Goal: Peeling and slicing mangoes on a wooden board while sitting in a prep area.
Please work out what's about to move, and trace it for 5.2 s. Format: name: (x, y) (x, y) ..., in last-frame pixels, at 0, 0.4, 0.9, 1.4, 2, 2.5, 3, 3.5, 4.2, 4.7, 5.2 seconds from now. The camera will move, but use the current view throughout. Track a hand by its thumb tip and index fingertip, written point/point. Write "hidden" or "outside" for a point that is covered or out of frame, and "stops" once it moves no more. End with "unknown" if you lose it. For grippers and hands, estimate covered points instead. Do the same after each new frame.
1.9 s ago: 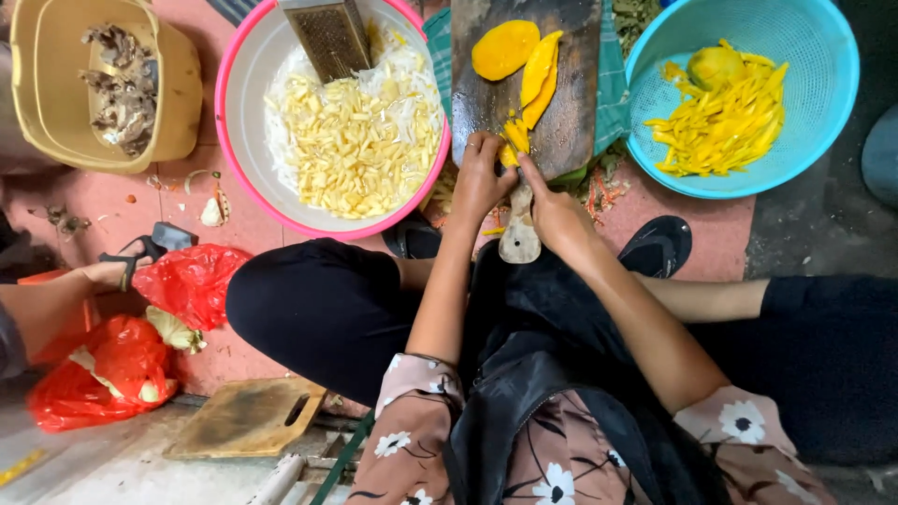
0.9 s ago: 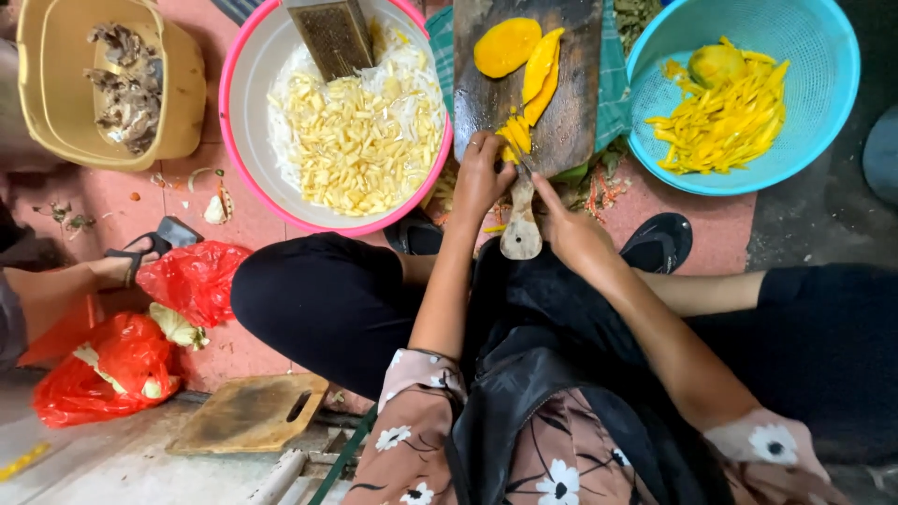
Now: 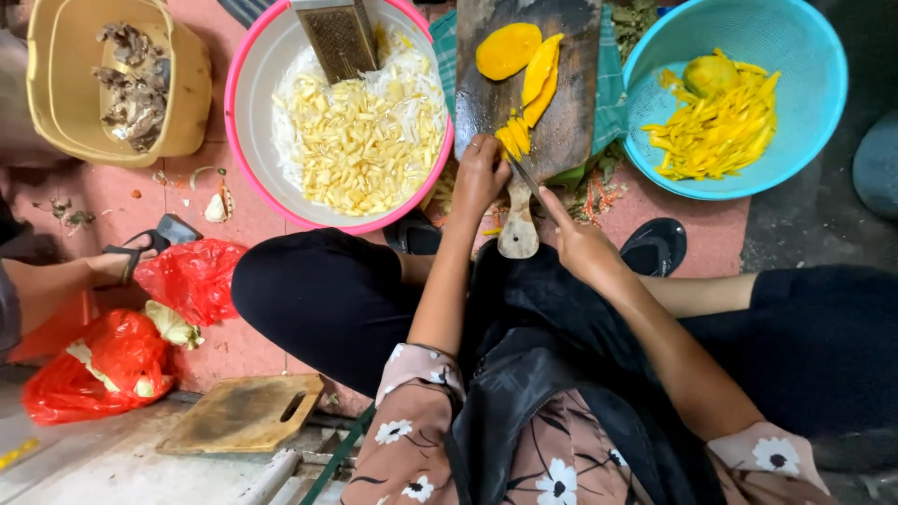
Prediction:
kitchen knife: (530, 178) (522, 171) (518, 170) (519, 174) (519, 172) (519, 180) (550, 162) (537, 163) (540, 155) (551, 174) (530, 142)
short mango piece: (514, 137) (555, 123) stops
wide mango slice: (540, 66) (540, 66) (547, 84) (555, 63) (535, 96) (490, 89) (514, 142) stops
left hand: (507, 162)/(503, 147) (527, 80)/(535, 74) (552, 63)/(556, 40) (561, 85)/(542, 51) (537, 97)/(534, 84) (493, 68)/(492, 55) (509, 139)/(501, 127) (510, 148)/(498, 140) (519, 143)/(504, 120) (513, 141)/(499, 131) (514, 142)/(499, 135)
right hand: (561, 234)/(546, 193) (556, 222)/(535, 183) (543, 223)/(528, 183) (549, 222)/(530, 180) (556, 227)/(534, 187) (547, 218)/(525, 184) (567, 205)/(557, 165) (558, 210)/(541, 171) (563, 207)/(548, 165) (574, 230)/(561, 183) (552, 191)/(533, 141)

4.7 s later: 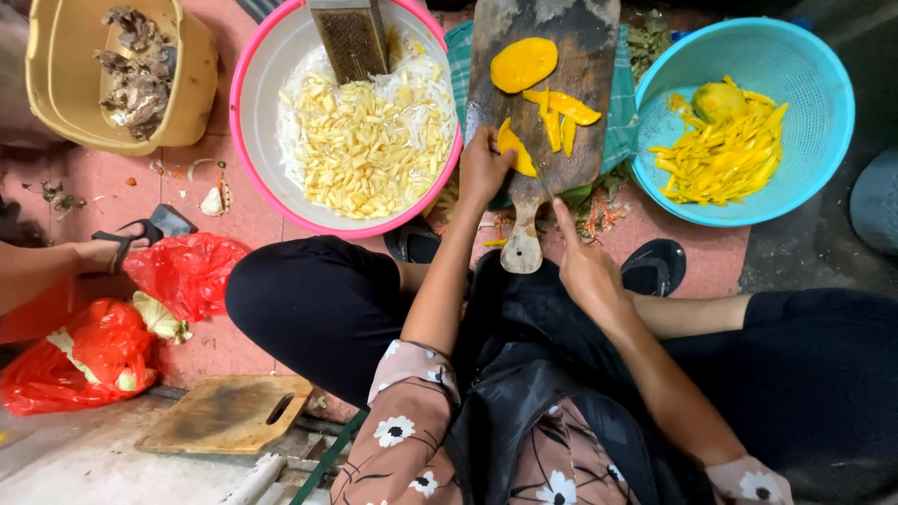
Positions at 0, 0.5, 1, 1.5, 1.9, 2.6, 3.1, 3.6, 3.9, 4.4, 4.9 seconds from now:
kitchen knife: (550, 192) (531, 159) (541, 177) (542, 186) (540, 170) (562, 149) (534, 168) (537, 185) (542, 187) (565, 175) (550, 181)
wide mango slice: (515, 149) (512, 149) (513, 146) (522, 172) (527, 170) (523, 167) (505, 134) (502, 135) (502, 129) (507, 133) (515, 127)
left hand: (512, 155)/(498, 143) (513, 155)/(498, 148) (513, 153)/(499, 144) (514, 157)/(501, 146) (524, 176)/(518, 161) (519, 180)/(515, 163) (503, 144)/(494, 125) (505, 145)/(497, 126) (506, 142)/(497, 120) (508, 136)/(501, 125) (511, 137)/(506, 129)
right hand: (570, 250)/(559, 202) (551, 209)/(534, 158) (563, 238)/(547, 188) (564, 247)/(548, 196) (557, 217)/(543, 174) (564, 193)/(558, 144) (544, 198)/(552, 202) (554, 216)/(561, 225) (557, 218)/(566, 226) (564, 222)/(575, 196) (560, 223)/(576, 233)

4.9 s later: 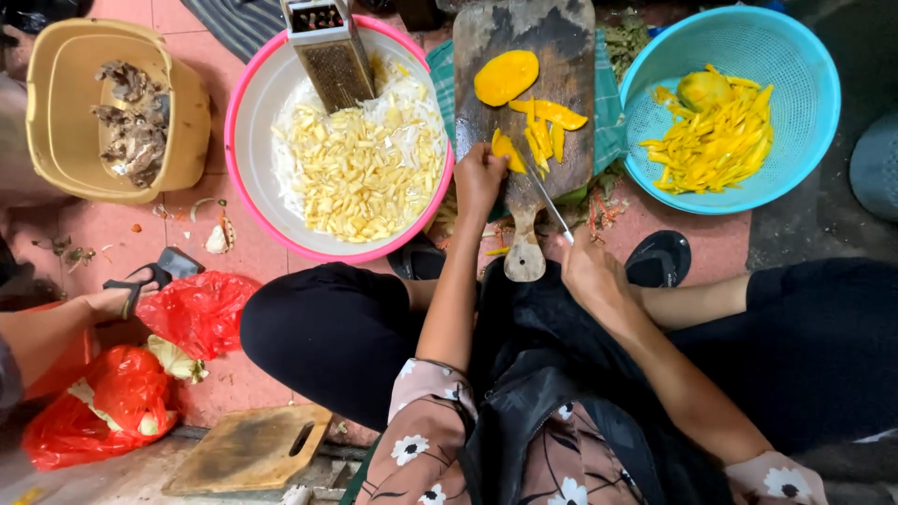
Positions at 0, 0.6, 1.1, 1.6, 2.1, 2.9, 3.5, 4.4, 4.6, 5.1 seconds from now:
kitchen knife: (547, 201) (553, 213) (540, 202) (530, 183) (535, 192) (550, 211) (537, 195) (550, 213) (546, 205) (578, 215)
wide mango slice: (507, 151) (503, 148) (509, 153) (506, 152) (510, 162) (513, 167) (515, 170) (518, 162) (518, 162) (532, 165)
left hand: (504, 161)/(498, 154) (502, 163)/(494, 159) (506, 160)/(502, 149) (504, 160)/(500, 157) (524, 193)/(514, 174) (525, 193)/(512, 171) (527, 194)/(515, 175) (523, 190)/(518, 174) (526, 192)/(519, 175) (513, 172)/(511, 161)
right hand: (562, 242)/(579, 249) (572, 257)/(590, 259) (551, 234)/(569, 239) (540, 218)/(556, 218) (546, 226)/(563, 225) (566, 248)/(587, 247) (545, 228)/(562, 229) (566, 249)/(584, 252) (559, 237)/(576, 236) (596, 260)/(609, 253)

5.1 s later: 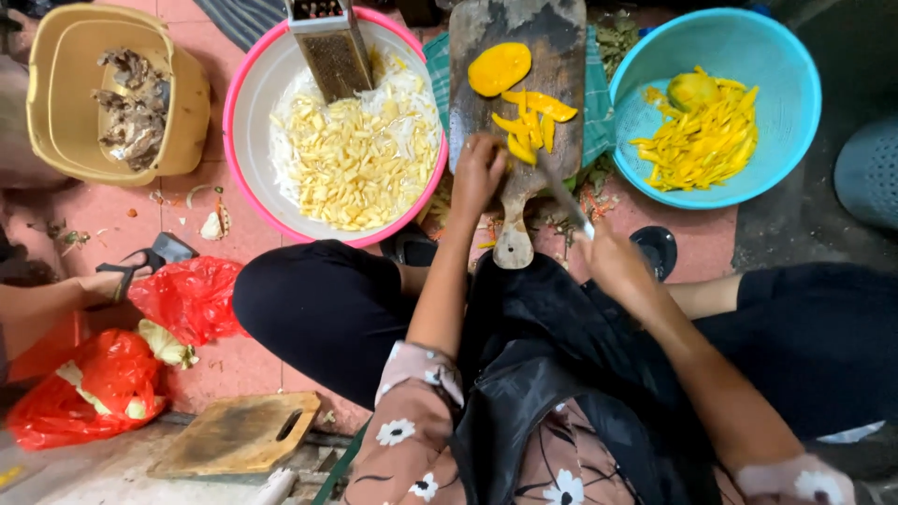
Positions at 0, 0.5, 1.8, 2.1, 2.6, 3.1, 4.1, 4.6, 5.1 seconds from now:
kitchen knife: (567, 198) (563, 222) (540, 185) (537, 179) (557, 207) (537, 224) (531, 159) (545, 186) (528, 171)
wide mango slice: (519, 147) (519, 147) (504, 137) (501, 133) (511, 130) stops
narrow mango slice: (543, 104) (543, 104) (543, 104) (543, 104) (543, 104) (537, 99) (493, 142) stops
left hand: (504, 154)/(502, 143) (506, 133)/(499, 122) (508, 152)/(500, 149) (509, 153)/(499, 150) (498, 105)/(489, 100) (530, 83)/(526, 81) (507, 153)/(473, 133) (514, 160)/(511, 158) (512, 159)/(511, 154)
right hand: (583, 242)/(597, 236) (585, 259)/(602, 262) (549, 218)/(565, 223) (548, 211)/(564, 217) (573, 247)/(584, 252) (552, 256)/(562, 247) (554, 194)/(561, 192) (564, 217)/(573, 220) (554, 200)/(555, 198)

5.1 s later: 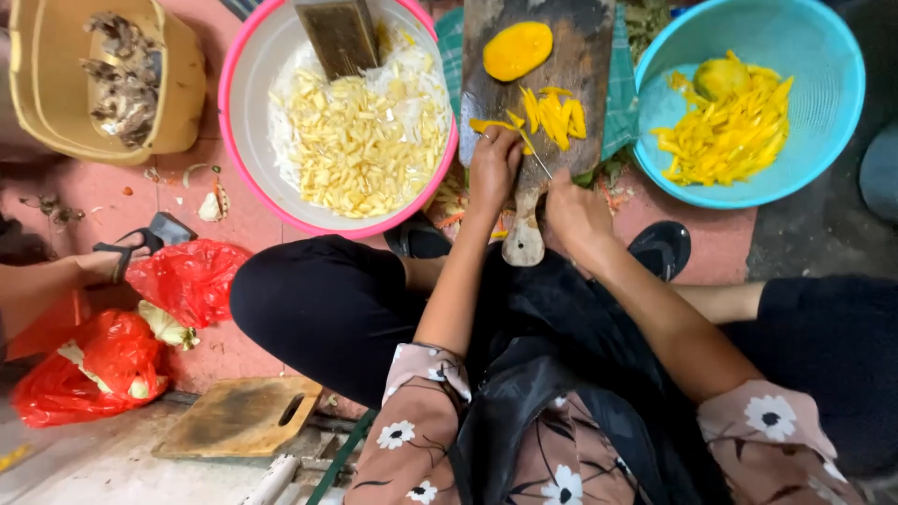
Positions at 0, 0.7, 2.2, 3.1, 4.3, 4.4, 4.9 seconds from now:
kitchen knife: (539, 160) (558, 165) (539, 152) (536, 138) (548, 166) (547, 165) (538, 143)
narrow mango slice: (500, 129) (531, 144) (525, 139) (522, 141) (523, 140) stops
left hand: (522, 147)/(522, 141) (521, 138)/(511, 120) (506, 121)/(503, 114) (537, 188)/(532, 169) (535, 171)/(532, 166) stops
right hand: (565, 191)/(566, 189) (576, 203)/(582, 197) (568, 205)/(546, 160) (555, 186)/(542, 144) (576, 218)/(557, 174) (574, 222)/(554, 175) (556, 192)/(541, 145)

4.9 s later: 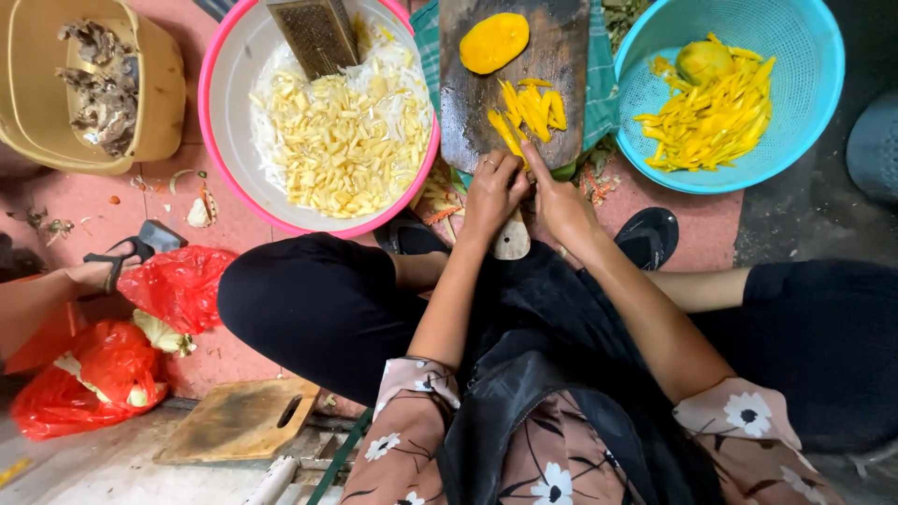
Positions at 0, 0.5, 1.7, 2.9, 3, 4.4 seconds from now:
kitchen knife: (523, 142) (536, 178) (534, 168) (522, 160) (521, 161) (532, 137)
left hand: (525, 171)/(522, 167) (520, 170)/(516, 169) (511, 168)/(509, 162) (510, 167)/(508, 164) (508, 166)/(505, 164) (486, 140)/(489, 131)
right hand: (543, 190)/(527, 144) (566, 220)/(547, 177) (569, 219)/(547, 175) (547, 208)/(529, 164) (550, 207)/(532, 163) (557, 186)/(549, 143)

